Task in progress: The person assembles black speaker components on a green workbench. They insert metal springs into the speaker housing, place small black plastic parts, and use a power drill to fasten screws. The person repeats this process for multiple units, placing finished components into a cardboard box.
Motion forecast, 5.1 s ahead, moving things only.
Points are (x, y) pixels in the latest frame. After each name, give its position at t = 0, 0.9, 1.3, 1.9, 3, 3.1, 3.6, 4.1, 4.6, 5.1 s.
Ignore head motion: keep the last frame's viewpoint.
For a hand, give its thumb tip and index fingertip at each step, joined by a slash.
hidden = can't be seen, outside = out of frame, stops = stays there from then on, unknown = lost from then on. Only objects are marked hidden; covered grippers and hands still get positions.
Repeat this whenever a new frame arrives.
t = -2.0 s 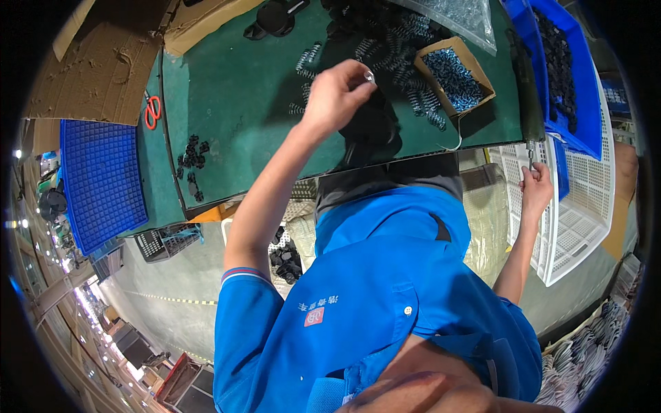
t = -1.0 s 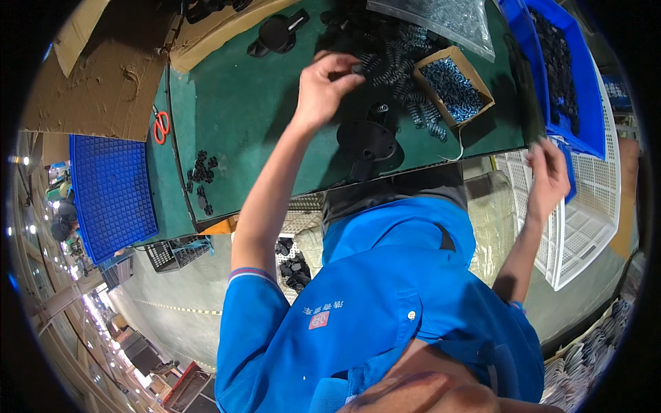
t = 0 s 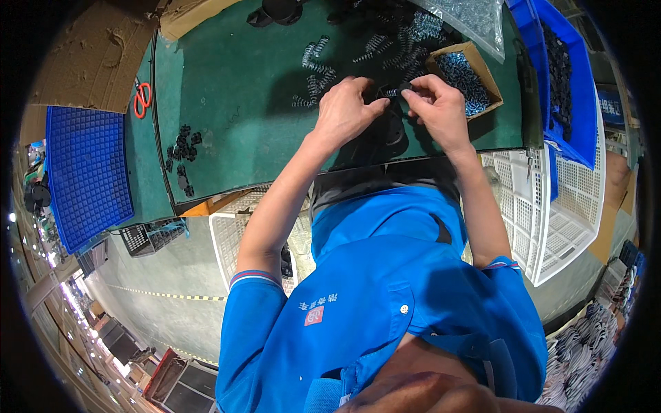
black round plastic housing: (378, 126) (390, 157) (385, 158) (374, 136) (370, 133) (370, 133) (378, 138) (374, 141) (367, 137) (371, 137)
small black plastic cap: (406, 89) (399, 116) (403, 117) (378, 114) (384, 114) (384, 113) (387, 116) (383, 121) (384, 124) (393, 122)
left hand: (384, 105)/(367, 85) (378, 126)/(389, 113) (380, 120)/(391, 110) (377, 128)/(376, 99) (377, 129)/(372, 107) (376, 129)/(372, 107) (379, 131)/(373, 114) (372, 135)/(366, 122) (378, 136)/(373, 121) (383, 134)/(378, 119)
right hand: (404, 94)/(408, 91) (399, 126)/(404, 113) (400, 124)/(403, 113) (395, 121)/(393, 122) (520, 104)/(529, 92) (448, 116)/(456, 91) (393, 135)/(389, 108) (387, 132)/(386, 110) (512, 104)/(535, 106) (527, 97)/(524, 58)

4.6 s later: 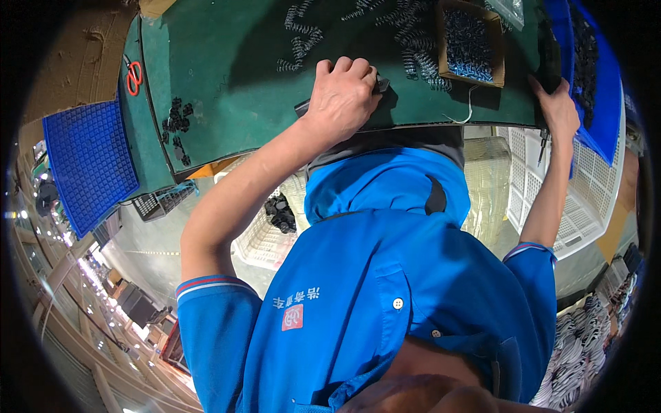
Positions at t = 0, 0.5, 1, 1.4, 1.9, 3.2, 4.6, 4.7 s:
dark green power screwdriver: (549, 70) (546, 83) (451, 37) (443, 37) (456, 47) (558, 85) stops
small cardboard box of screws: (470, 44) (470, 44) hidden hidden hidden (468, 42) (491, 69) (491, 68)
small black plastic cap: (381, 85) (392, 82) (396, 84) (397, 84) (396, 84) hidden hidden hidden
left hand: (375, 97)/(369, 81) (381, 94)/(376, 79) (384, 95)/(379, 80) (385, 94)/(380, 79) (385, 93)/(378, 80) (256, 216)/(243, 211) (355, 13)/(337, 15) outside/(335, 1)
right hand: (531, 75)/(558, 82) (546, 76)/(547, 30) (428, 22)/outside (417, 44)/outside (425, 59)/outside (475, 43)/(476, 25) (491, 65)/(499, 56) (489, 61)/(492, 50)

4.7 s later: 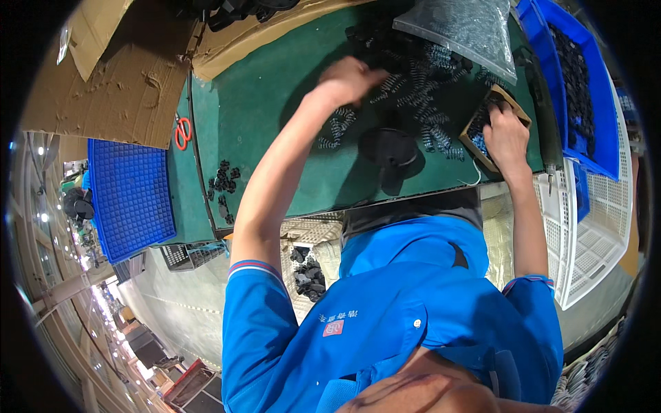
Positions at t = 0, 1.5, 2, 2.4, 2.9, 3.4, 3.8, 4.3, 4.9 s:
small cardboard box of screws: (494, 128) (477, 118) stops
small black plastic cap: hidden hidden hidden hidden hidden (374, 103) (404, 108) (403, 109) (409, 113)
left hand: (375, 82)/(362, 83) (377, 124)/(371, 111) (377, 96)/(375, 92) (393, 81)/(382, 72) (400, 109)/(397, 100) (383, 112)/(382, 93) (415, 121)/(413, 100) (409, 118)/(413, 99) (399, 118)/(406, 96)
right hand: (491, 122)/(493, 111) (545, 202)/(547, 203) (548, 193)/(546, 195) (551, 193)/(549, 192) (549, 192)/(547, 192) (551, 193)/(548, 193) (549, 195)/(546, 194) (547, 195)/(546, 195) (550, 190)/(558, 190)

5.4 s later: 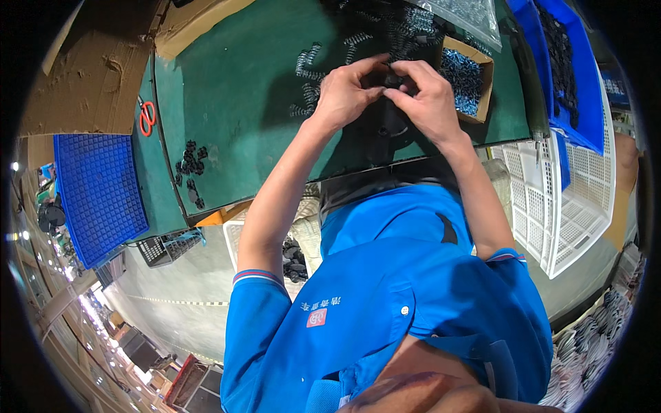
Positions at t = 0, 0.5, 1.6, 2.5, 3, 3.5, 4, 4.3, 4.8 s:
black round plastic housing: (381, 119) (386, 128) (369, 148) (376, 146) (370, 144) (374, 147) (375, 149) (378, 147) (373, 145)
small black plastic cap: (393, 80) (394, 90) (387, 110) (378, 123) (392, 126) (389, 127) (389, 131) (396, 134) (397, 127)
left hand: (379, 91)/(383, 58) (377, 103)/(376, 93) (368, 120)/(372, 106) (379, 138)/(373, 111) (382, 139)/(380, 116) (382, 143)/(377, 122) (383, 144)/(378, 127) (384, 145)/(379, 130) (390, 142)/(388, 122)
right hand: (394, 91)/(397, 69) (391, 92)/(397, 79) (387, 121)/(387, 106) (397, 126)/(391, 116) (434, 129)/(434, 109) (384, 156)/(387, 117) (392, 149)/(388, 125) (408, 138)/(405, 115) (526, 75)/(536, 76)

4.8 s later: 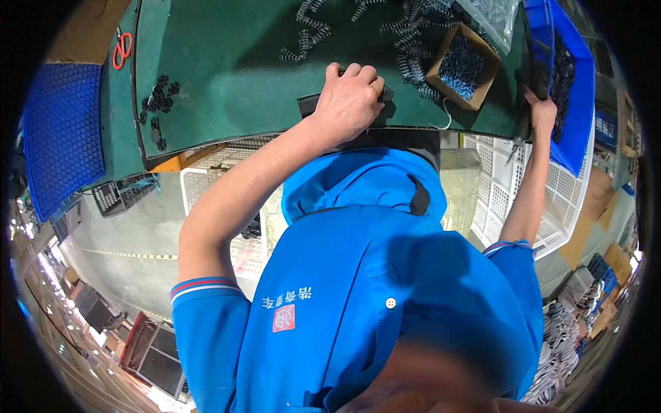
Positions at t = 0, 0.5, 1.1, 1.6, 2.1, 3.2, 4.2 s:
dark green power screwdriver: (527, 93) (518, 67) (482, 58) (470, 63) (562, 107) (524, 94) (524, 94)
left hand: (376, 106)/(378, 87) (379, 103)/(376, 89) (381, 104)/(378, 89) (380, 104)/(377, 94) (371, 107)/(371, 90) outside (295, 34)/(330, 25)
right hand: (525, 84)/(534, 87) (512, 55)/(517, 22) (452, 45)/(472, 11) (419, 73)/(431, 29) (544, 83)/(544, 74) (494, 81)/(496, 88) (494, 160)/(491, 172)

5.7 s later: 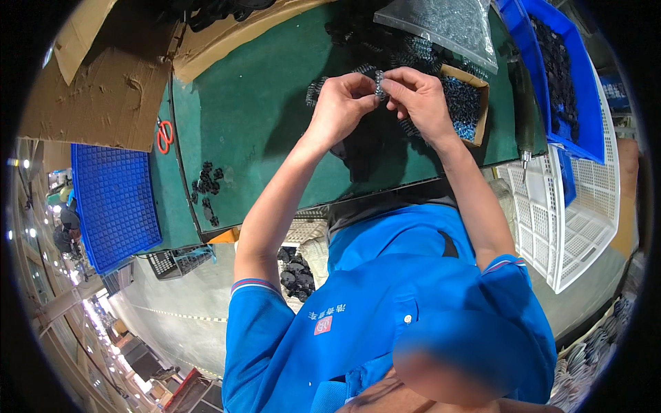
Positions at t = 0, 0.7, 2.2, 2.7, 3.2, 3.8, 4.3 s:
black round plastic housing: (358, 145) (358, 145) (358, 145) (355, 164) (355, 163) (372, 187) (371, 170)
metal coil spring: (379, 85) (341, 82) (365, 127) hidden hidden hidden hidden
small black plastic cap: hidden hidden (389, 119) (382, 124) (380, 128) (391, 154) (374, 152)
left hand: (376, 99)/(375, 94) (333, 73)/(338, 78) (367, 135)/(363, 123) (366, 134)/(364, 124) (349, 144)/(359, 141) (369, 164)/(380, 145) (373, 167)/(371, 139)
right hand: (386, 85)/(382, 82) (408, 60)/(403, 46) (388, 132)/(382, 107) (382, 132)/(382, 120) (371, 134)/(374, 119) (384, 162)/(387, 151) (391, 160)/(383, 153)

